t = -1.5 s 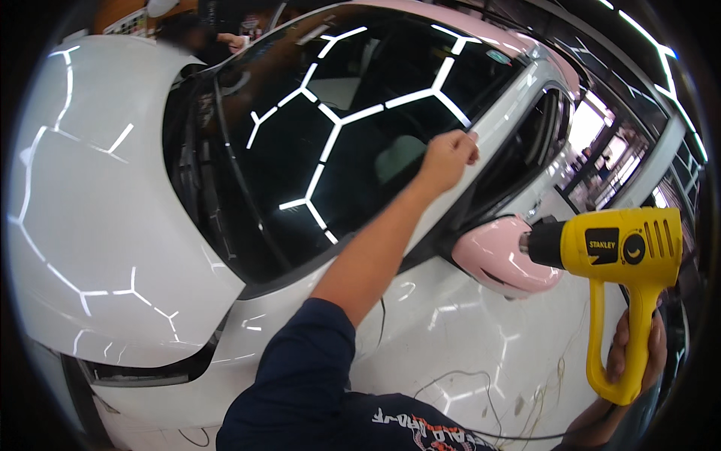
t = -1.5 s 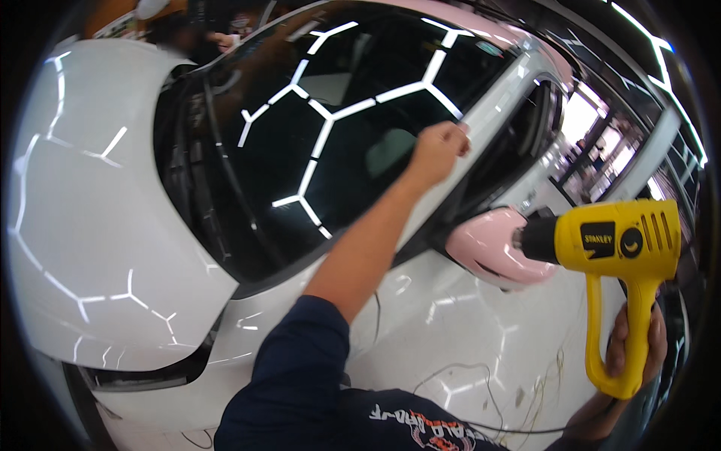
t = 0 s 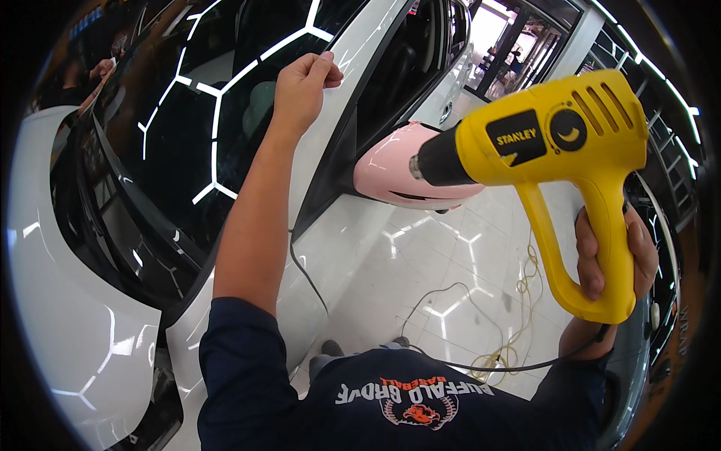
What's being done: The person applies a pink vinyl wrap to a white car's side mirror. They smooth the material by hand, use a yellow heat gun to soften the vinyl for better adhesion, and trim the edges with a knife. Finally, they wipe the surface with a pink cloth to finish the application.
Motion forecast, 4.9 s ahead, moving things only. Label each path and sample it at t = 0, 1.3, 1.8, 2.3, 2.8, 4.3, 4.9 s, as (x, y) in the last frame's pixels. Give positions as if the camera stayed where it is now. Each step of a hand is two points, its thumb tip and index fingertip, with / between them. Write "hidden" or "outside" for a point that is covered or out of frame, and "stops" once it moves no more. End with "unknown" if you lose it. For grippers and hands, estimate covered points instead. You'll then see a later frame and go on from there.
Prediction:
yellow heat gun: (563, 158) (588, 176) (580, 187) (602, 207) (470, 240) (425, 331) (425, 331)
left hand: (326, 54)/(334, 73) (396, 101)/(389, 95) (386, 97)/(378, 94) (393, 116)/(388, 110) (292, 159)/(280, 147) (349, 141)/(350, 129) (359, 142)/(356, 141)
right hand: (640, 217)/(593, 193) (632, 229)/(595, 205) (622, 235)/(589, 213) (621, 249)/(599, 225) (472, 251)/(468, 252) (418, 185)/(424, 160) (368, 165)/(376, 142)

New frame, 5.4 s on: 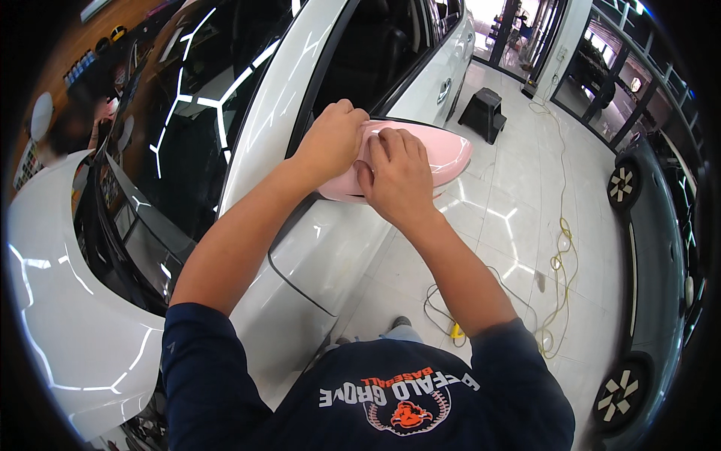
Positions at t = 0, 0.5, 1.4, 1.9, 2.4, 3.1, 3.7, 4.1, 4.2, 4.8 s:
pink vinyl wrap: (370, 152) (364, 154) (368, 156) (364, 153) (398, 147) (371, 159) (377, 164) (386, 166) (385, 165) (401, 166)
left hand: (360, 125)/(363, 120) (362, 127)/(363, 126) (363, 134)/(364, 132) (376, 162)/(329, 123) (382, 162)/(343, 131) (372, 172)/(335, 139) (364, 150)/(369, 138) (368, 151)/(370, 146) (373, 146)/(376, 141) (377, 147)/(377, 148)
right hand: (366, 163)/(373, 140) (363, 157)/(374, 132) (367, 149)/(379, 124) (367, 133)/(366, 131) (331, 177)/(332, 172) (380, 139)/(378, 138) (381, 139)/(381, 141) (385, 128)/(387, 127) (386, 124)/(390, 122) (403, 111)/(408, 112)

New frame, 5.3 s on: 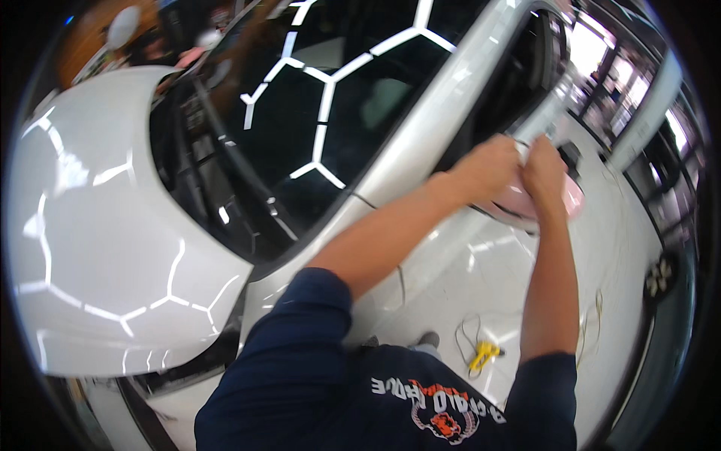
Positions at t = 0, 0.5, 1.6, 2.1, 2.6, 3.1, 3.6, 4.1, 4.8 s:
pink vinyl wrap: (518, 194) (499, 185) (491, 187) (489, 191) (499, 197) (494, 196) (498, 202) (490, 203) (497, 209)
left hand: (511, 170)/(512, 170) (501, 166)/(509, 157) (479, 199)/(486, 187) (482, 188)/(498, 178) (484, 203)/(499, 190) (486, 200)/(496, 188) (486, 203)/(498, 188) (483, 211)/(489, 189) (485, 237)/(490, 222)
right hand: (528, 151)/(536, 147) (514, 147)/(517, 142) (519, 142)/(518, 142) (516, 140)/(515, 142) (520, 138)/(519, 140) (490, 154)/(503, 135) (460, 152)/(475, 164) (461, 150)/(471, 157) (466, 145)/(475, 152)

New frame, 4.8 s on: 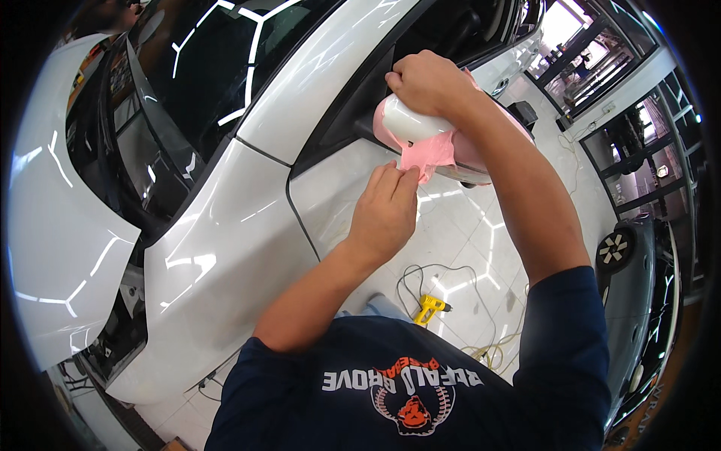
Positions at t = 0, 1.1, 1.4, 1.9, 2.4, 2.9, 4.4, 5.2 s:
pink vinyl wrap: (428, 154) (451, 169) (456, 171) (446, 164) (432, 157) (390, 150) (395, 151) (376, 146)
left hand: (410, 187)/(416, 170) (459, 214)/(460, 202) (391, 217)/(379, 193) (378, 153)/(379, 151) (381, 142)/(372, 162) (383, 149)/(385, 163) (396, 160)/(389, 155) (365, 172)/(370, 167)
right hand: (394, 77)/(406, 86) (388, 79)/(386, 81) (378, 77)/(382, 80) (383, 85)/(377, 85) (385, 86)/(378, 86) (389, 83)/(382, 84) (377, 82)/(393, 84) (379, 84)/(395, 87)

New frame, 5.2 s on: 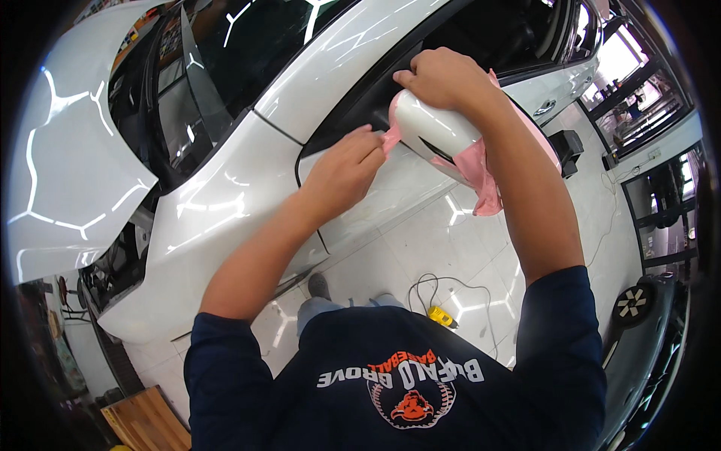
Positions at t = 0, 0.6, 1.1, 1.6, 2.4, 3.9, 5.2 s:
pink vinyl wrap: (391, 136) (403, 125) (372, 127) (403, 141) (379, 127) (368, 111) (351, 119)
left hand: (377, 161)/(381, 157) (405, 143)/(394, 146) (368, 125)/(361, 130) (417, 156)/(402, 133) (381, 141)/(376, 127) (377, 111)/(382, 100) (349, 130)/(360, 114)
right hand: (404, 76)/(423, 83) (407, 76)/(431, 88) (406, 96)/(420, 89) (401, 113)/(400, 107) (385, 113)/(395, 109) (394, 94)/(399, 92) (406, 105)/(400, 110)

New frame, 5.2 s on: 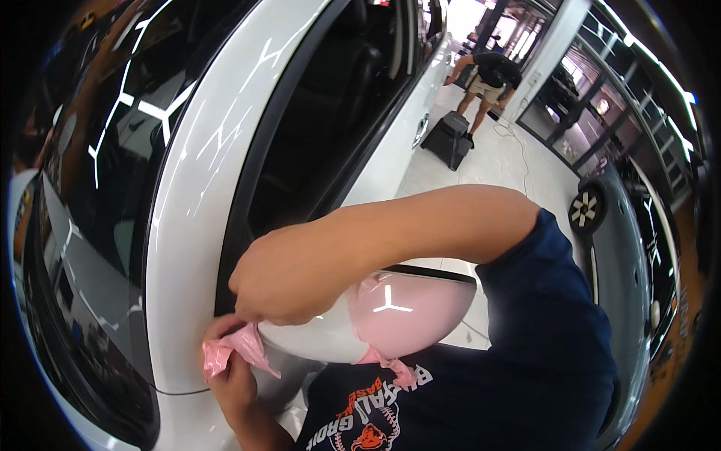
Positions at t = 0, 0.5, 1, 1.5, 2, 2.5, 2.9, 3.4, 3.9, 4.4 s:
pink vinyl wrap: (237, 351) (238, 358) (232, 360) (249, 341) (254, 340) (280, 344) stops
left hand: (241, 341)/(240, 319) (235, 344)/(231, 330) (236, 344)/(232, 330) (256, 332)/(251, 315) (262, 334)/(260, 319) (279, 331)/(270, 315) (279, 334)/(270, 317) (276, 328)/(270, 315) (274, 329)/(261, 316) (274, 329)/(248, 316)
right hand: (275, 312)/(273, 308) (261, 329)/(268, 310) (256, 335)/(266, 313) (282, 306)/(291, 290) (317, 275)/(304, 279) (307, 278)/(306, 277) (292, 277)/(295, 276) (257, 281)/(262, 278) (215, 303)/(216, 293) (206, 314)/(207, 302)

